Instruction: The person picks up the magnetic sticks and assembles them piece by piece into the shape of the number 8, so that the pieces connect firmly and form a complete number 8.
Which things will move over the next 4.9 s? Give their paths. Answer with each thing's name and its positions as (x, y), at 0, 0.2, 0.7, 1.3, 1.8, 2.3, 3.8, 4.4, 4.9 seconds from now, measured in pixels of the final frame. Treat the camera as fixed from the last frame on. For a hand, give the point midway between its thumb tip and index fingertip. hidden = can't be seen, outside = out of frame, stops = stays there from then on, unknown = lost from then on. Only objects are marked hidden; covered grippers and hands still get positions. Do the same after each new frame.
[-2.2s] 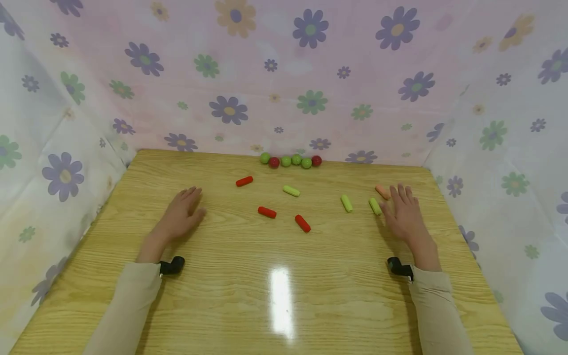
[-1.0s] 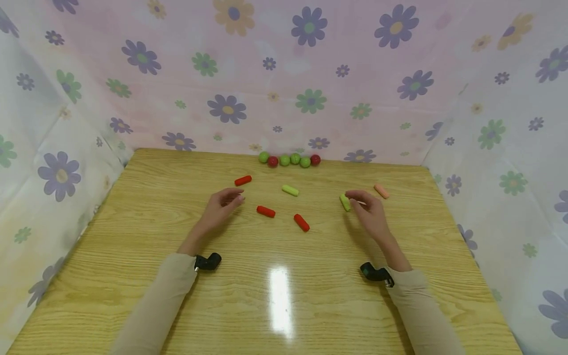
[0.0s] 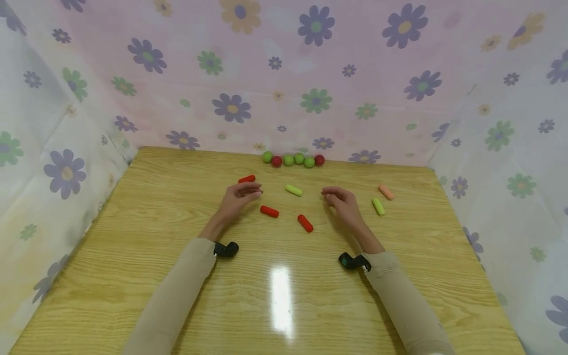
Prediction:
red magnetic ball: (319, 160) (319, 160) (319, 160) (319, 160) (320, 160) (322, 161) (322, 167) (314, 177) (311, 181)
left hand: (265, 190) (269, 191) (282, 185) (291, 187) (296, 187) (296, 189) (293, 181) stops
right hand: (331, 192) (330, 186) (329, 172) (326, 157) (325, 159) (327, 160) (330, 165) (321, 174) (318, 180)

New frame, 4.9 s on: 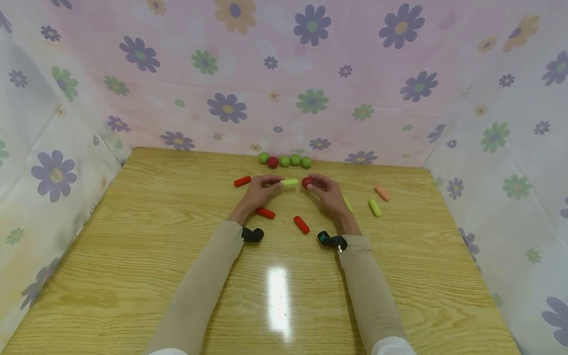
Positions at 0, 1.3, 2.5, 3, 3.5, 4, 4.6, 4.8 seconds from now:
left hand: (288, 182) (290, 185) (288, 185) (284, 189) (274, 183) (270, 173) (262, 159) (264, 156)

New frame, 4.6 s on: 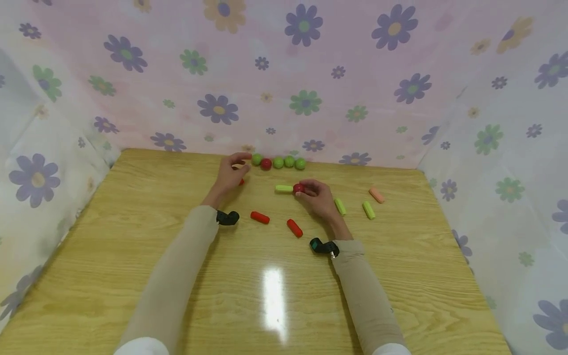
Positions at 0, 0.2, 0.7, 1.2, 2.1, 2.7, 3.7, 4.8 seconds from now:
green magnetic ball: (257, 159) (257, 159) (257, 159) (254, 160) (254, 159) (266, 176) (264, 185) (265, 187)
left hand: (255, 161) (256, 158) (262, 157) (261, 158) (259, 157) (271, 175) (269, 182) (271, 185)

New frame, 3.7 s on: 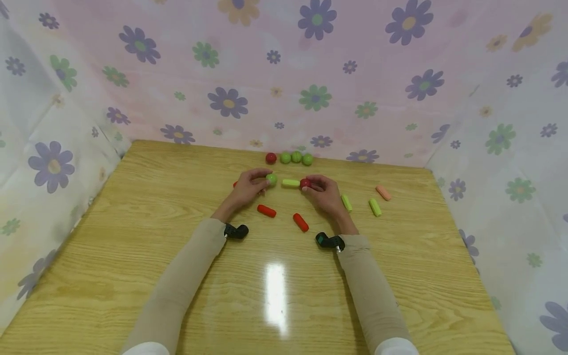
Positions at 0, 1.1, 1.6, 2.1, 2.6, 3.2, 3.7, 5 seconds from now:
left hand: (276, 177) (278, 180) (279, 181) (280, 182) (280, 183) (280, 181) (275, 179) (274, 202)

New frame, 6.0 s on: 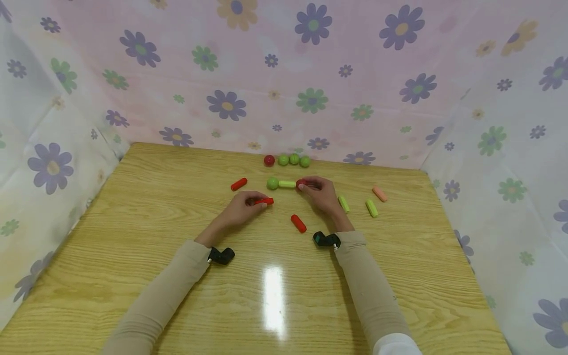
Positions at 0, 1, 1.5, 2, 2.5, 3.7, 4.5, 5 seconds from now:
left hand: (273, 202) (277, 199) (276, 195) (277, 194) (277, 192) (277, 191) (278, 197) (269, 203)

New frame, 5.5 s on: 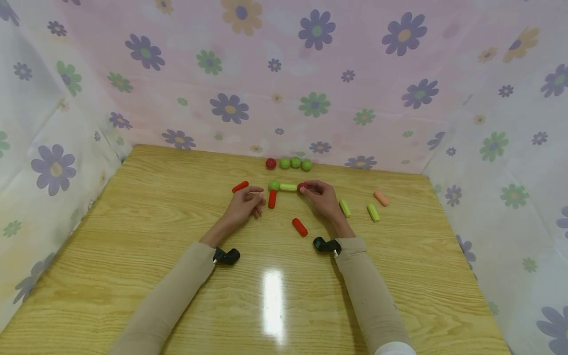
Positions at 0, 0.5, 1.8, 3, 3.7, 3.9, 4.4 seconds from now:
red magnetic ball: (271, 164) (271, 164) (269, 162) (262, 192) (262, 205) (262, 206) (270, 209)
left hand: (268, 192) (270, 175) (275, 162) (266, 191) (267, 206) (269, 208) (276, 209)
right hand: (307, 187) (308, 186) (322, 180) (282, 198) (276, 200) (276, 199) (280, 196)

